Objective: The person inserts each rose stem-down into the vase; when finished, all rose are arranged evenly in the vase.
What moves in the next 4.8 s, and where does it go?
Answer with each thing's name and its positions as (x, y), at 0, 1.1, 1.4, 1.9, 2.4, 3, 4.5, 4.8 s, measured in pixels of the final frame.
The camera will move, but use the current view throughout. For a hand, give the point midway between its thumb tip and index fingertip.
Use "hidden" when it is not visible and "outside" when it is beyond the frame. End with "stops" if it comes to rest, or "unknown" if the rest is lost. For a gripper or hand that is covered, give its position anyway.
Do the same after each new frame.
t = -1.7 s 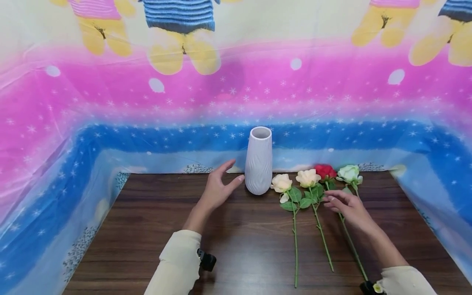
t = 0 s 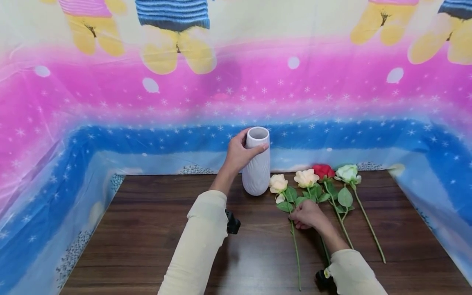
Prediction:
peach rose: (291, 213) (297, 214) (299, 206) (304, 174) (305, 150) (309, 124) (325, 65) (315, 72)
left hand: (255, 137) (257, 138) (257, 138) (257, 138) (260, 139) (263, 143) stops
right hand: (283, 216) (288, 212) (289, 202) (295, 176) (296, 154) (299, 132) (309, 71) (302, 76)

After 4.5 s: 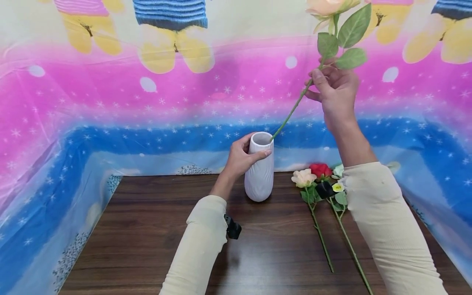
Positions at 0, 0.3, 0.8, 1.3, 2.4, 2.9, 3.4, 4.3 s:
peach rose: (323, 64) (313, 71) (300, 85) (281, 95) (271, 106) (275, 106) (265, 107) (253, 128)
right hand: (306, 71) (300, 75) (285, 91) (271, 108) (264, 123) (266, 116) (266, 119) (266, 132)

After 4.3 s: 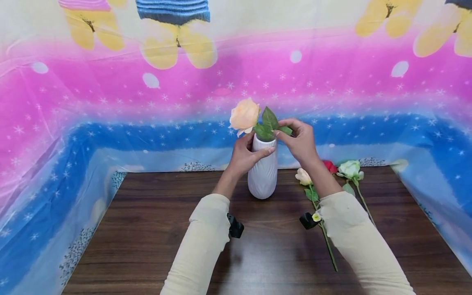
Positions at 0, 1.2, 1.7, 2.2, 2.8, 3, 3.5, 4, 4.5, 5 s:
peach rose: (315, 205) (315, 205) (315, 205) (315, 205) (315, 206) (316, 206) (317, 206) (319, 203) (318, 193) (318, 178)
right hand: (270, 129) (306, 152) (310, 166) (309, 180) (306, 196) (305, 199) (306, 200) (308, 197) (308, 184) (308, 172)

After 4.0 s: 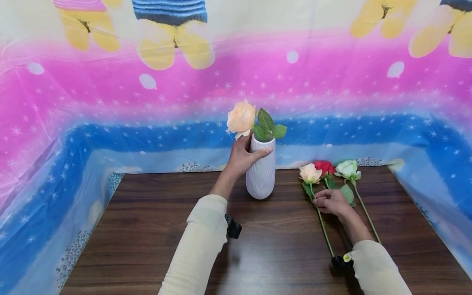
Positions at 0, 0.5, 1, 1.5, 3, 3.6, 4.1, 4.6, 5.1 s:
peach rose: (316, 203) (316, 193) (315, 177) (314, 163) (318, 119) (332, 101) (347, 86) (346, 78) (305, 90)
right hand: (306, 197) (305, 184) (306, 172) (307, 161) (308, 120) (318, 104) (331, 85) (324, 80) (291, 93)

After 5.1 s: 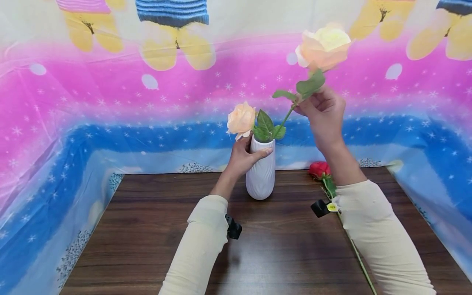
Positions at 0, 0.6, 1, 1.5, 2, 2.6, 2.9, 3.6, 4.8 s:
peach rose: (305, 90) (288, 98) (280, 102) (274, 109) (267, 118) (268, 118) (275, 118) stops
right hand: (291, 93) (277, 109) (270, 116) (267, 122) (269, 118) (269, 124) (274, 131) (300, 145) (323, 175)

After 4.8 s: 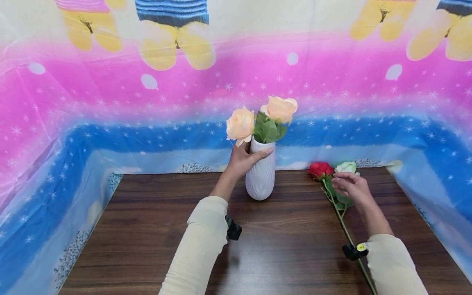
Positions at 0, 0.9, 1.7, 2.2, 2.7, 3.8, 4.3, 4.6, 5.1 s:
red rose: (339, 212) (338, 215) (337, 204) (330, 171) (334, 124) (372, 71) (312, 65) (291, 73) (272, 84)
right hand: (323, 175) (323, 193) (319, 181) (320, 156) (328, 122) (365, 63) (303, 63) (282, 72) (264, 90)

